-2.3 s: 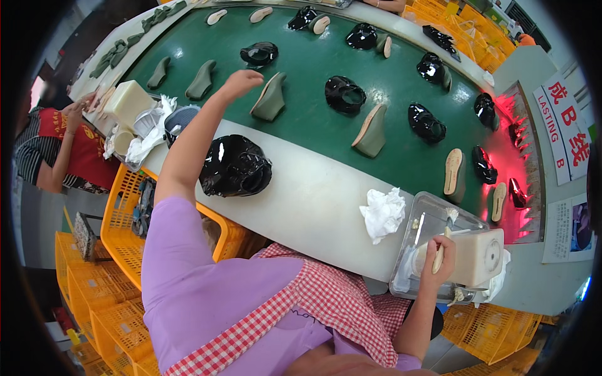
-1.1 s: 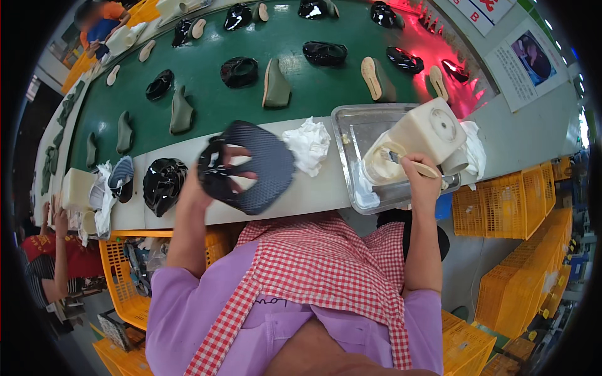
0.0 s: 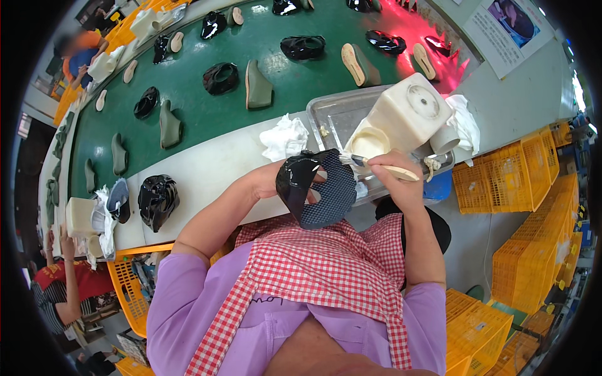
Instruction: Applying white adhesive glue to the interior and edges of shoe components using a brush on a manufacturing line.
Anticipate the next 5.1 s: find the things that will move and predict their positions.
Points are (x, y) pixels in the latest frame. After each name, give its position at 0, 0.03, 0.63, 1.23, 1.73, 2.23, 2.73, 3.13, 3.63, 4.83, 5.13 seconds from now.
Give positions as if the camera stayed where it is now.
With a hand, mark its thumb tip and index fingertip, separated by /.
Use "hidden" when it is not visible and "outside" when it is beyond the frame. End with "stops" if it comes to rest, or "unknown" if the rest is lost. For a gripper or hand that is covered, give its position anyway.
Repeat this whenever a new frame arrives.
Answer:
wooden-handled glue brush: (381, 167) (380, 168) (382, 162) (378, 166) (376, 162) (384, 158) (388, 156) (385, 156) (386, 166) (403, 150) (374, 154)
glossy black shoe upper: (315, 188) (316, 188) (309, 173) (313, 136) (324, 130) (329, 133) (329, 136) (335, 162) (350, 144) (294, 129) (315, 161)
left hand: (311, 181)/(321, 172) (312, 180)/(322, 171) (306, 165)/(316, 160) (305, 135)/(314, 122) (320, 139)/(312, 106) (330, 147)/(335, 137) (328, 150)/(334, 134) (330, 155)/(343, 134) (334, 138)/(352, 116) (286, 121)/(295, 111) (304, 158)/(317, 149)
right hand: (375, 168)/(373, 162) (373, 169)/(371, 163) (375, 162)/(373, 157) (370, 166)/(369, 161) (367, 159)/(370, 155) (375, 152)/(377, 148) (378, 156)/(379, 149) (378, 154)/(376, 150) (372, 164)/(368, 163) (394, 146)/(392, 140) (367, 154)/(366, 147)

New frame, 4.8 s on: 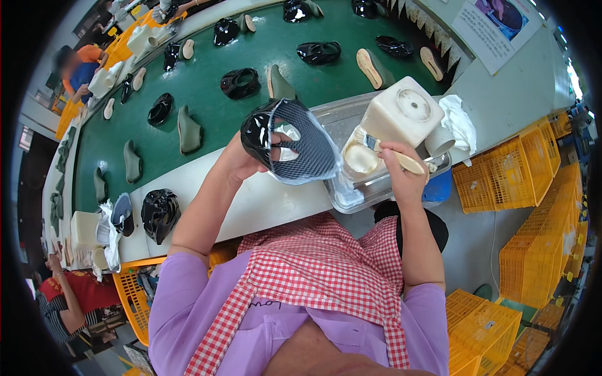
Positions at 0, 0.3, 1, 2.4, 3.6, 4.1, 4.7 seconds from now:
wooden-handled glue brush: (394, 155) (364, 161) (359, 160) (347, 151) (352, 139) (341, 139) (348, 146)
glossy black shoe upper: (287, 141) (309, 171) (311, 182) (306, 181) (126, 142) (120, 140) (120, 140)
left hand: (277, 134)/(286, 123) (297, 169)/(310, 159) (302, 170)/(311, 166) (277, 160)/(290, 160) (123, 145)/(126, 148) (123, 160)/(117, 161) (173, 208)/(170, 193)
right hand: (386, 152)/(383, 145) (357, 162)/(356, 154) (354, 163)/(351, 155) (337, 166)/(339, 152) (343, 144)/(343, 140) (333, 143)/(332, 140) (340, 147)/(338, 145)

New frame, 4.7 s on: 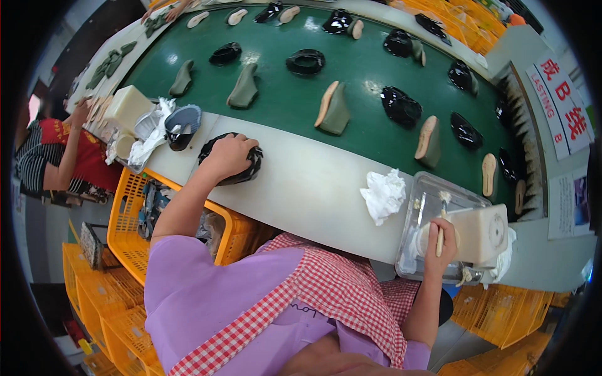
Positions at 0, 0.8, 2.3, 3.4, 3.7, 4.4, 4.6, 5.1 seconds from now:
wooden-handled glue brush: (441, 228) (448, 239) (441, 259) (440, 258) (443, 258) (446, 252) (459, 255) (439, 256)
glossy black shoe upper: (233, 160) (267, 167) (385, 248) (410, 213) (425, 207) (427, 219) (425, 218) (416, 224)
left hand: (248, 161)/(254, 145) (255, 150)/(270, 142) (385, 240)/(392, 237) (407, 206)/(411, 197) (412, 218)/(426, 176) (420, 226)/(423, 213) (416, 223)/(422, 212) (400, 227)/(422, 209)
right hand: (435, 225)/(435, 222) (448, 237)/(448, 227) (438, 258)/(439, 252) (437, 254)/(437, 250) (439, 255)/(439, 251) (441, 249)/(443, 245) (453, 253)/(456, 249) (434, 255)/(437, 250)

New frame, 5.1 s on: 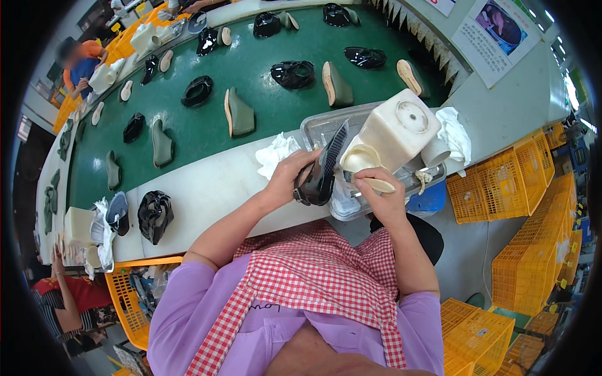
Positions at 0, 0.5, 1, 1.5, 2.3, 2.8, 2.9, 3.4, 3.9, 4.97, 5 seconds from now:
wooden-handled glue brush: (366, 180) (365, 182) (370, 179) (374, 167) (356, 172) (360, 170) (360, 167) (357, 172) (357, 157) (355, 152) (358, 152)
glossy black shoe upper: (320, 167) (333, 165) (333, 160) (311, 145) (309, 182) (299, 186) (300, 185) (287, 176) (301, 194) (257, 177) (250, 172)
left hand: (313, 180)/(320, 151) (322, 164)/(334, 141) (321, 158)/(334, 135) (311, 160)/(308, 117) (298, 184)/(310, 168) (294, 183)/(302, 169) (294, 182)/(303, 168) (282, 174)/(290, 162) (299, 182)/(310, 175) (230, 172)/(236, 173) (222, 168)/(228, 169)
right hand: (359, 182)/(359, 176) (353, 183)/(351, 179) (355, 182)/(352, 180) (366, 168)/(364, 163) (351, 175)/(348, 166) (355, 173)/(351, 166) (356, 170)/(353, 161) (352, 174)/(350, 169) (336, 176)/(346, 154) (341, 170)/(344, 157) (344, 169)/(348, 156)

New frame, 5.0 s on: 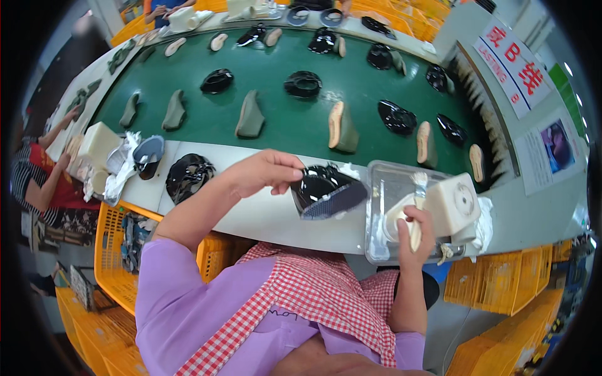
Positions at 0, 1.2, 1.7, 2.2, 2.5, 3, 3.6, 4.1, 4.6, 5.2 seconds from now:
wooden-handled glue brush: (417, 212) (405, 212) (407, 209) (413, 222) (413, 233) (410, 235) (409, 232) (406, 233) (406, 229) (411, 231)
glossy black shoe upper: (327, 192) (152, 84) (179, 95) stops
crumpled white cloth: (348, 171) (348, 171) (348, 171) (349, 191) (356, 205) (360, 231) (360, 228) (363, 230) (364, 219) (351, 204)
left hand: (299, 174)/(303, 177) (150, 94)/(142, 90) (224, 99)/(231, 94) (338, 201)/(349, 186) (338, 219)/(346, 208) (345, 249)/(356, 238) (344, 228)/(353, 217) (341, 240)/(354, 233) (345, 226)/(354, 217) (301, 188)/(306, 176)
right hand: (399, 221)/(408, 213) (394, 209)/(393, 209) (397, 209)/(395, 206) (399, 222)/(401, 221) (399, 235)/(403, 233) (397, 237)/(402, 237) (398, 233)/(402, 231) (395, 235)/(398, 234) (393, 231)/(398, 228) (398, 233)/(401, 229)

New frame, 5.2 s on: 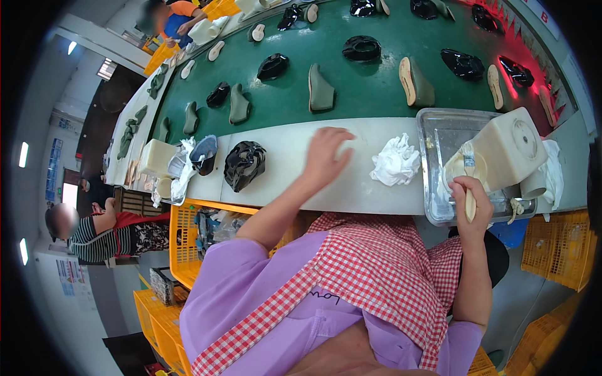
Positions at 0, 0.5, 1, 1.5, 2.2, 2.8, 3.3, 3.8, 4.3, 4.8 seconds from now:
wooden-handled glue brush: (469, 183) (469, 183) (450, 186) (459, 214) (461, 201) (452, 202) (459, 199) (464, 195) (456, 194) (451, 191)
glossy black shoe upper: (245, 164) (250, 162) (256, 164) (257, 143) (376, 211) (390, 207) (386, 193) (388, 166) (397, 152) (400, 140)
left hand: (349, 151)/(351, 138) (250, 161)/(249, 147) (253, 157)/(256, 146) (253, 147)/(248, 127) (375, 197)/(386, 195) (395, 192)/(403, 191) (387, 182)/(396, 181) (386, 155)/(396, 151) (392, 144)/(400, 137) (393, 145)/(391, 107)
right hand: (456, 187)/(458, 182) (462, 179)/(458, 173) (444, 183)/(446, 177) (449, 210)/(452, 209) (459, 193)/(454, 192) (447, 203)/(446, 194) (452, 196)/(451, 188) (460, 189)/(457, 184) (451, 190)/(447, 185) (444, 190)/(445, 185)

